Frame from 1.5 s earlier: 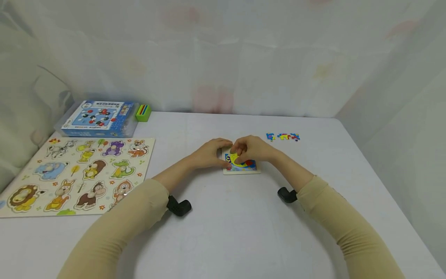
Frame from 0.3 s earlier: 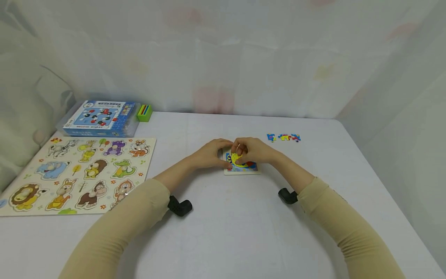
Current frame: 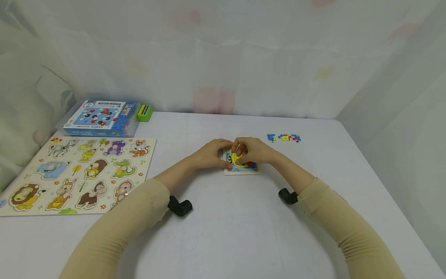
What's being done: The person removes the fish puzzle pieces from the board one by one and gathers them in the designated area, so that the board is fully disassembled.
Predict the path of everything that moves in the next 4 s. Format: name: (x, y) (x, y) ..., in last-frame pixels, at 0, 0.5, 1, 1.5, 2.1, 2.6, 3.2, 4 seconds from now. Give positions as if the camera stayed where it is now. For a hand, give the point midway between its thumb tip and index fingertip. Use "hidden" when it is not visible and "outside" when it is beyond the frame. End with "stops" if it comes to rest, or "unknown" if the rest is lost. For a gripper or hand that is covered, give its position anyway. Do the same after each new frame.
blue and yellow fish eye puzzle piece: (231, 158) (231, 158) (231, 158) (232, 149) (254, 137) (267, 140) (273, 143) (273, 145)
right hand: (230, 158) (230, 156) (229, 154) (231, 147) (252, 135) (266, 138) (272, 141) (273, 144)

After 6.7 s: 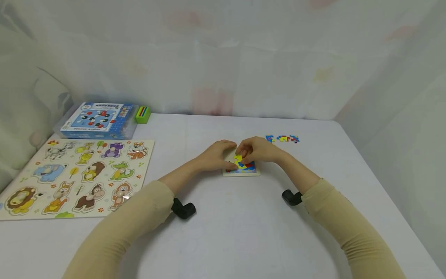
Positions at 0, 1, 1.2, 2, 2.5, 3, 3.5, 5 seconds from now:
yellow puzzle piece with blue fin: (240, 160) (239, 160) (239, 160) (239, 159) (240, 158) (240, 158) (245, 150) (285, 143)
right hand: (235, 159) (233, 161) (233, 161) (234, 157) (234, 156) (236, 155) (242, 145) (282, 139)

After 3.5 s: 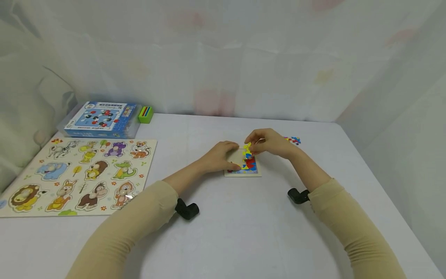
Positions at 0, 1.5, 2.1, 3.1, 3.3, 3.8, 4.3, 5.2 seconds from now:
yellow puzzle piece with blue fin: (247, 150) (286, 145) (288, 147) stops
right hand: (244, 146) (283, 141) (284, 143) (284, 145) (285, 144) (278, 141) (261, 144) (245, 159)

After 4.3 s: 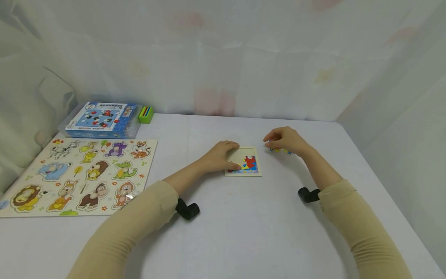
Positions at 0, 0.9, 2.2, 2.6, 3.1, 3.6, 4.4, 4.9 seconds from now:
red and blue fish tail puzzle piece: (250, 160) (250, 161) (250, 160) (250, 159) (251, 160) (258, 152) (286, 144) (298, 146)
right hand: (261, 144) (245, 159) (246, 160) (246, 160) (246, 156) (252, 147) (282, 141) (293, 144)

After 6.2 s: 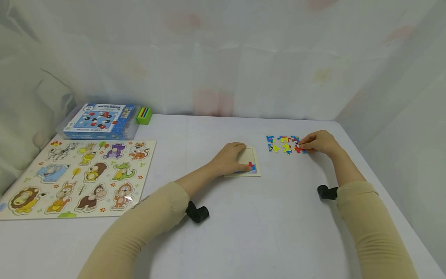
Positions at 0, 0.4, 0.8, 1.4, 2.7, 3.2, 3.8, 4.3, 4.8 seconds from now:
left hand: (244, 157) (244, 157) (244, 156) (231, 155) (226, 160) stops
right hand: (295, 145) (295, 143) (286, 139) (255, 146) (228, 167) stops

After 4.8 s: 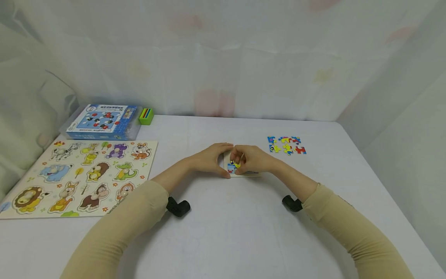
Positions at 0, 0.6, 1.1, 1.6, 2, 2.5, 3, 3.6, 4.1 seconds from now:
light blue corner puzzle piece with red mark: (232, 167) (233, 165) (250, 151) (266, 153) (273, 155) (275, 158) stops
right hand: (229, 167) (229, 160) (247, 147) (264, 148) (271, 151) (272, 155) (272, 156) (272, 154) (263, 151)

